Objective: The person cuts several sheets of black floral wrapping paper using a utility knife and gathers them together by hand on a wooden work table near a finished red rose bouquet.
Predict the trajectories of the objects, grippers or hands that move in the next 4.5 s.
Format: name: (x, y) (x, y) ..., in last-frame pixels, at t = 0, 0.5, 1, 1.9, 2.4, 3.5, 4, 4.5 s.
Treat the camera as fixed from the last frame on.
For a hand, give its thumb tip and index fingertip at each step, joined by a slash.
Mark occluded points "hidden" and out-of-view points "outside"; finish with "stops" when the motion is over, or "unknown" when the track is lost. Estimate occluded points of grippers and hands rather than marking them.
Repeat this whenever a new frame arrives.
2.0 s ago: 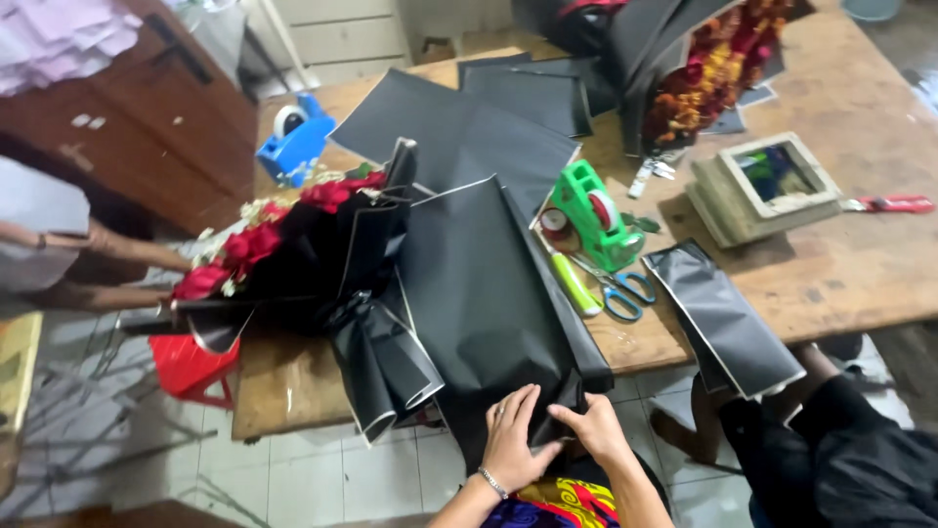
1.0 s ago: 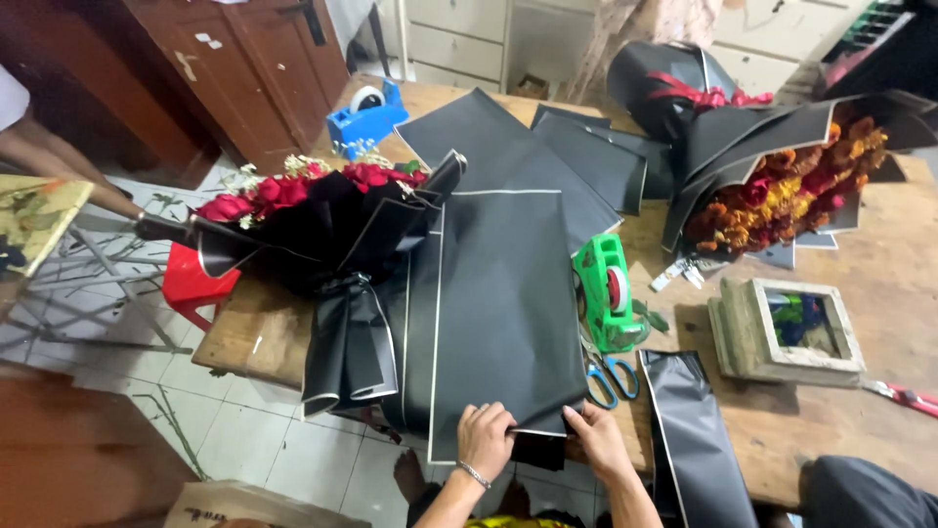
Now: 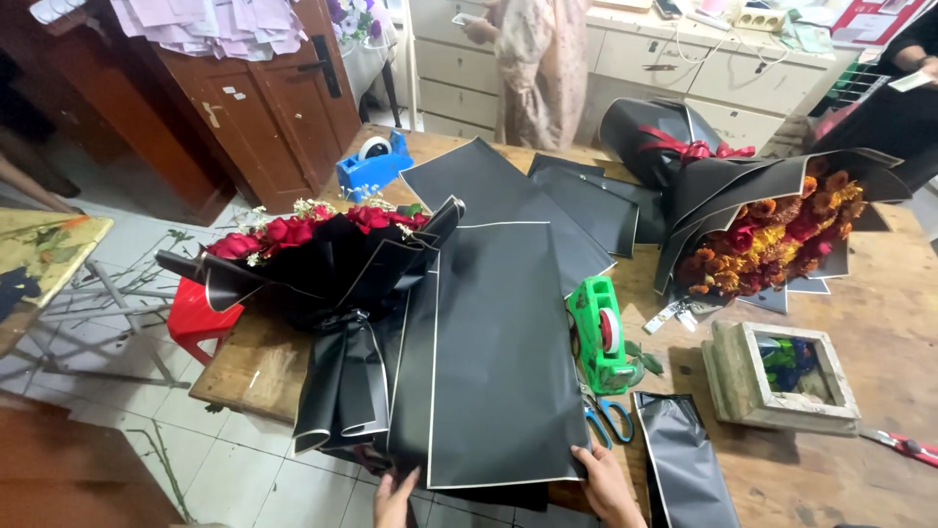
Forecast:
black wrapping paper sheet with white border: (501, 355) (501, 345) (548, 414) (511, 418) (500, 413) (488, 459) (413, 380) (535, 404)
black wrapping paper sheet with white border: (469, 496) (457, 489) (465, 278) (544, 222) (537, 257) stops
left hand: (416, 467)/(407, 457) (406, 462)/(404, 437) (423, 158)/(433, 169) (500, 275)/(499, 281) (562, 328)/(545, 300) (372, 527)/outside (296, 241)/(286, 240) (377, 346)/(366, 366)
right hand: (571, 445)/(563, 443) (573, 442)/(567, 440) (575, 450)/(569, 447) (560, 467)/(551, 453) (544, 449)/(545, 459) (549, 469)/(532, 460) (594, 445)/(594, 426) (666, 470)/(669, 473)

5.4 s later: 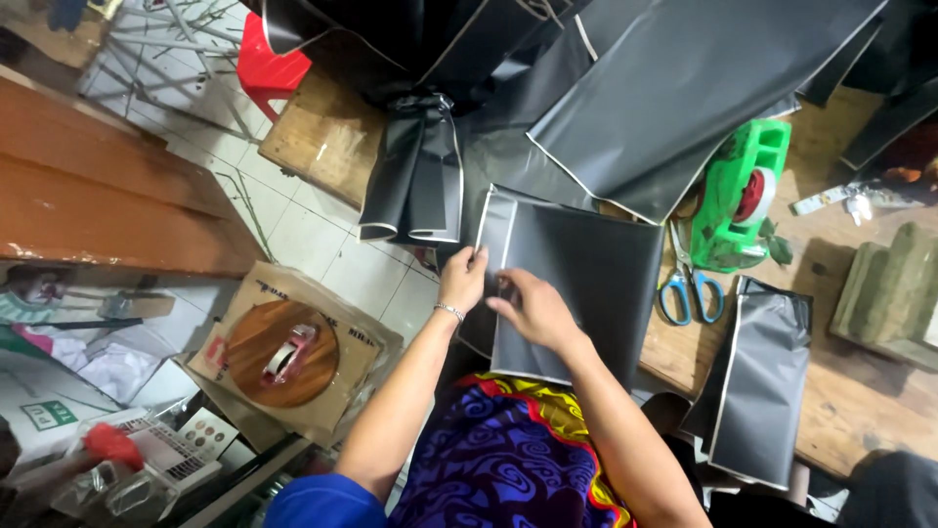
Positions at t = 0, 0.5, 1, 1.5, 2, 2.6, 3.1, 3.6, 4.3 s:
black wrapping paper sheet with white border: (579, 286) (569, 291) (558, 295) (563, 295) (552, 293) (545, 296) (545, 295) (537, 297) (537, 299)
left hand: (485, 253)/(483, 264) (481, 272)/(474, 274) (479, 269)/(483, 282) (488, 283)/(480, 284) (478, 282)/(472, 282) (466, 291)/(461, 294) (464, 289)/(460, 293) (463, 295)/(454, 295) (466, 337)/(463, 339)
right hand: (497, 301)/(503, 279) (615, 339)/(648, 301) (596, 323)/(618, 285) (616, 315)/(645, 288) (587, 318)/(614, 282) (579, 319)/(603, 284) (577, 314)/(593, 279) (508, 270)/(501, 246) (503, 219)/(507, 198)

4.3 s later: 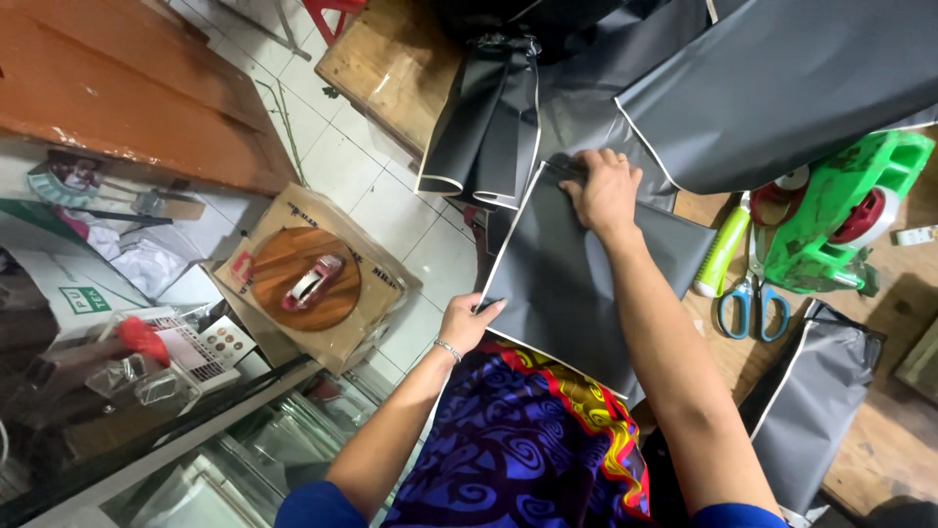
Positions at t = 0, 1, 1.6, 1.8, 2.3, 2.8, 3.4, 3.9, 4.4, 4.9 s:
black wrapping paper sheet with white border: (586, 282) (591, 284) (593, 282) (594, 282) (596, 264) (590, 272) (583, 252) (597, 254) (599, 257) (610, 251)
lime-green utility knife: (724, 249) (724, 249) (724, 249) (724, 249) (724, 249) (724, 249) (724, 249) (727, 241) (732, 230) (678, 387)
left hand: (503, 306)/(499, 306) (502, 311)/(499, 314) (500, 309)/(496, 314) (500, 308)/(495, 314) (498, 303)/(495, 309) (498, 297)/(480, 284) (599, 296)/(602, 289) (630, 307)/(646, 274) (641, 320)/(648, 274) (654, 313)/(647, 281)
right hand: (567, 189)/(577, 167) (565, 175)/(561, 174) (568, 172)/(566, 174) (564, 173)/(564, 174) (576, 154)/(576, 152) (574, 156)/(580, 157) (566, 158)/(579, 151) (716, 256)/(726, 248) (729, 243)/(739, 245) (651, 359)/(664, 372)

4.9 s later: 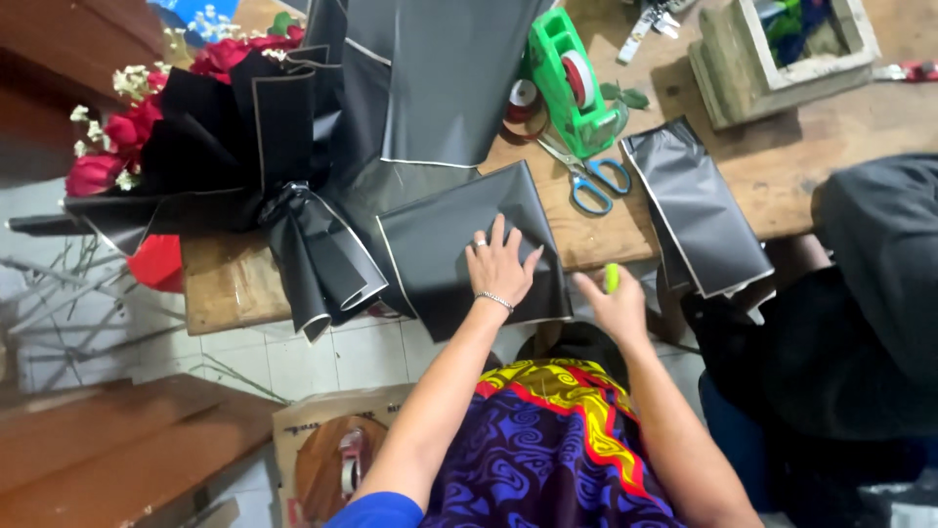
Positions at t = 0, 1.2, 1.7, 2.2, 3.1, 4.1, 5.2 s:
lime-green utility knife: (611, 280) (583, 276) (580, 288) (588, 305) (612, 319) (611, 318) (628, 365)
left hand: (539, 256)/(517, 241) (555, 244)/(523, 199) (559, 247)/(534, 198) (562, 265)/(530, 193) (570, 268)/(530, 195) (564, 262)/(536, 202) (574, 276)/(539, 203)
right hand: (577, 282)/(597, 280) (554, 274)/(561, 279) (556, 286)/(562, 284) (566, 298)/(566, 298) (589, 312)/(593, 315) (587, 314)/(592, 307) (601, 359)/(608, 358)

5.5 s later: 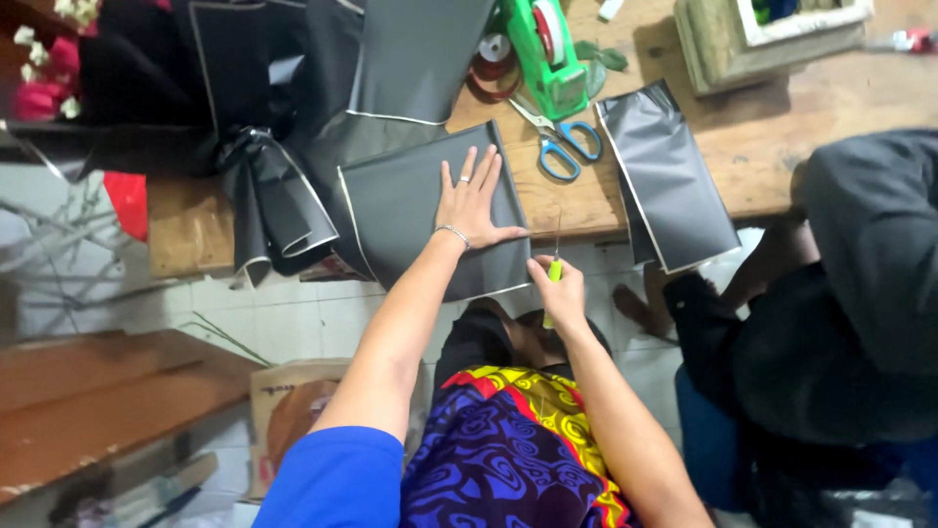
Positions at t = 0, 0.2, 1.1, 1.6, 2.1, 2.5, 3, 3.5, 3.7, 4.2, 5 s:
lime-green utility knife: (554, 277) (553, 273) (562, 269) (521, 176) (531, 184) (546, 209) (547, 187) (560, 225) (563, 235) (570, 247) (556, 249)
left hand: (528, 235)/(499, 159) (525, 223)/(498, 156) (513, 168)/(497, 128) (517, 180)/(498, 126) (516, 184)/(498, 126) (526, 183)/(499, 125) stops
right hand: (529, 264)/(536, 260) (529, 261)/(531, 264) (544, 262)/(548, 267) (518, 186)/(511, 152) (530, 194)/(526, 162) (524, 213)/(541, 214) (515, 191)/(551, 195) (529, 227)/(565, 230) (533, 232)/(560, 234) (539, 238)/(557, 247) (535, 231)/(535, 243)

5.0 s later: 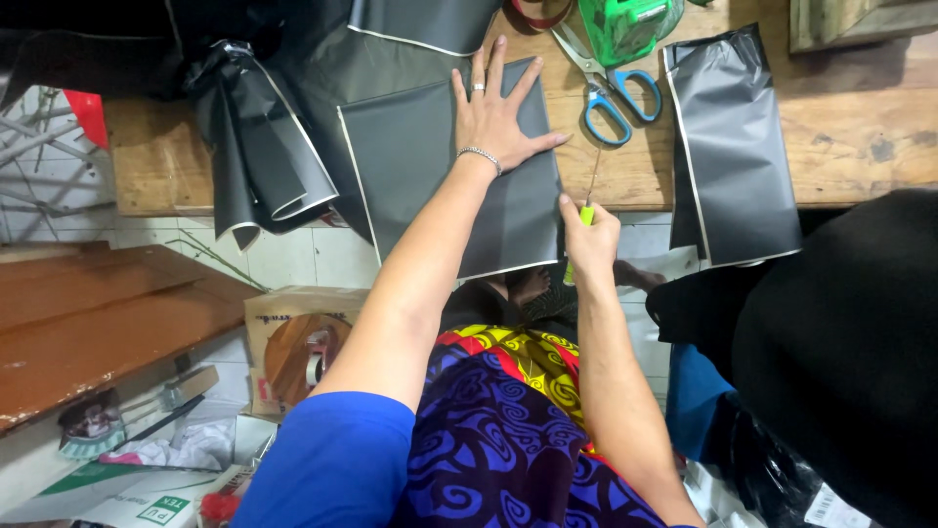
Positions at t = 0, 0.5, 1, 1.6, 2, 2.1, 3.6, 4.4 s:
black wrapping paper sheet with white border: (454, 176) (457, 176) (456, 174) (450, 170) (452, 171) (454, 172) (459, 123) (458, 119)
lime-green utility knife: (585, 221) (592, 271) (588, 254) (582, 222) (587, 230) (589, 230) (602, 178) (608, 163)
left hand: (568, 137)/(539, 57) (568, 137)/(539, 58) (567, 141)/(538, 56) (563, 135)/(531, 47) (561, 134)/(530, 46) (559, 132)/(526, 54) (404, 199)/(415, 212) (393, 222)/(396, 219)
right hand: (564, 198)/(561, 211) (568, 248)/(562, 258) (566, 237)/(565, 241) (557, 208)/(557, 212) (561, 217)/(565, 227) (562, 216)/(566, 223) (570, 165)/(574, 164) (579, 158)/(598, 151)

